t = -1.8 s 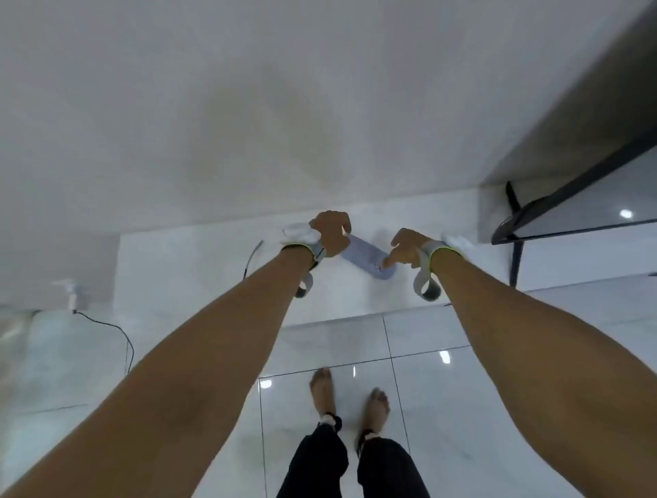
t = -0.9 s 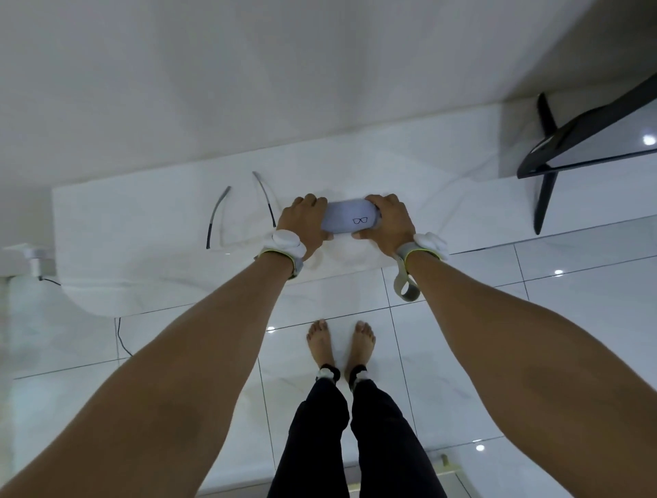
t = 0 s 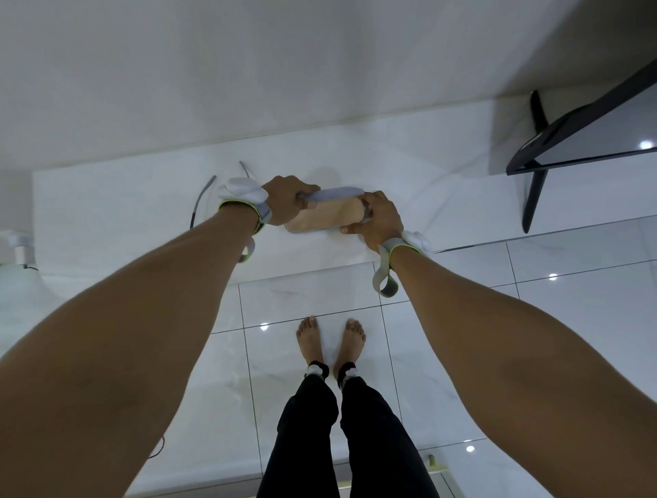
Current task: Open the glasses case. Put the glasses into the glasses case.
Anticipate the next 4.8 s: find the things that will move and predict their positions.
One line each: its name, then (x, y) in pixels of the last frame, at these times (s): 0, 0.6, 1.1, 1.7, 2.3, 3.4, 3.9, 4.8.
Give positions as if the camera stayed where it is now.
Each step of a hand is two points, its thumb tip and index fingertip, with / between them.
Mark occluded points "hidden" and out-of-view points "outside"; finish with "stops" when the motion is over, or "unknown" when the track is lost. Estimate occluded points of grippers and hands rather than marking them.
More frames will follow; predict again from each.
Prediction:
lavender glasses case: (327, 211) (324, 195) (316, 191) (325, 191) (325, 191) (325, 191) (325, 191) (325, 201)
thin-framed glasses: (217, 209) (217, 209) (217, 209) (217, 209) (213, 222) (224, 191) (332, 191) (323, 208)
left hand: (310, 197)/(318, 186) (311, 171)/(311, 175) (287, 156)/(281, 156) (190, 219)/(189, 213) (205, 230)/(211, 226) (209, 189)/(217, 189) (314, 190)/(315, 188) (336, 162)/(326, 156)
right hand: (342, 232)/(354, 201) (342, 216)/(354, 197) (336, 194)/(370, 171) (245, 202)/(252, 187) (248, 207)/(248, 198) (295, 153)/(290, 158) (370, 199)/(362, 213) (358, 209)/(353, 207)

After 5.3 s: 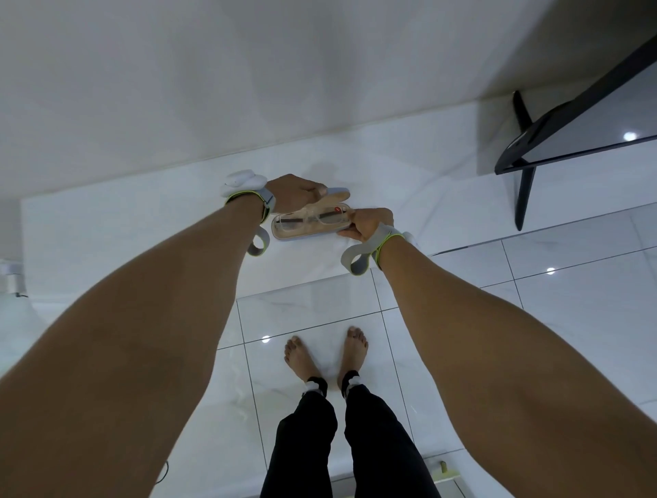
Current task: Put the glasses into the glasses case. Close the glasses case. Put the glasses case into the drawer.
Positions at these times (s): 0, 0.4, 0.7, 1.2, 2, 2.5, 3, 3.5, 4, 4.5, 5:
lavender glasses case: (313, 216) (317, 213) (319, 216) (311, 216) (266, 275) (259, 272) (274, 302) (276, 331) (267, 328) (301, 316) (302, 323)
dark gray drawer: hidden hidden hidden hidden (295, 291) (289, 289) (295, 300) (298, 322) stops
left hand: (326, 189)/(325, 189) (331, 208)/(329, 198) (326, 220)/(330, 201) (322, 226)/(322, 201) (270, 300)/(256, 267) (261, 294)/(258, 257) (266, 321)/(264, 291) (271, 357)/(268, 327) (267, 358)/(265, 321) (285, 329)/(281, 307) (285, 335)/(277, 315)
right hand: (343, 216)/(341, 221) (346, 208)/(348, 209) (344, 209)/(346, 212) (346, 218)/(338, 216) (316, 297)/(310, 234) (329, 271)/(310, 231) (332, 303)/(321, 281) (326, 349)/(333, 332) (284, 321)/(292, 317) (326, 313)/(324, 308) (316, 319)/(329, 312)

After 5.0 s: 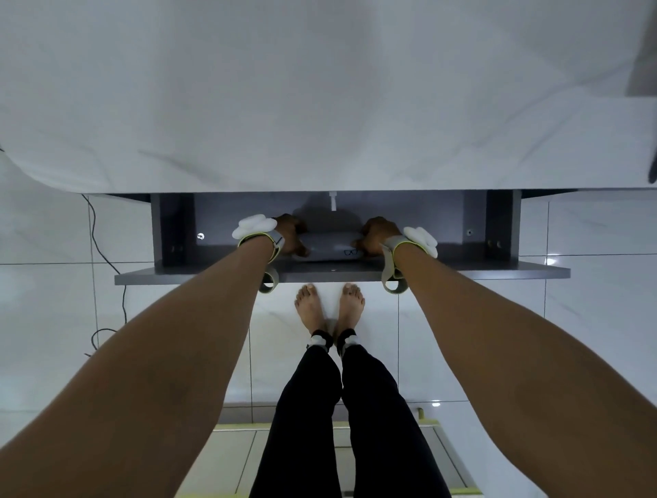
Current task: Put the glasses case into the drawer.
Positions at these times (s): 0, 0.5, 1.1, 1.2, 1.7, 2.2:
dark gray drawer: (338, 241) (338, 241) (336, 223) (335, 212) (338, 195) (339, 198)
left hand: (310, 254)/(302, 231) (313, 253)/(315, 248) (292, 249)/(293, 225) (291, 235)/(294, 204) (310, 202)/(321, 145) (307, 192)/(321, 144)
right hand: (350, 244)/(364, 241) (357, 272)/(363, 256) (387, 250)/(375, 216) (392, 238)/(379, 193) (373, 204)/(367, 151) (383, 191)/(367, 149)

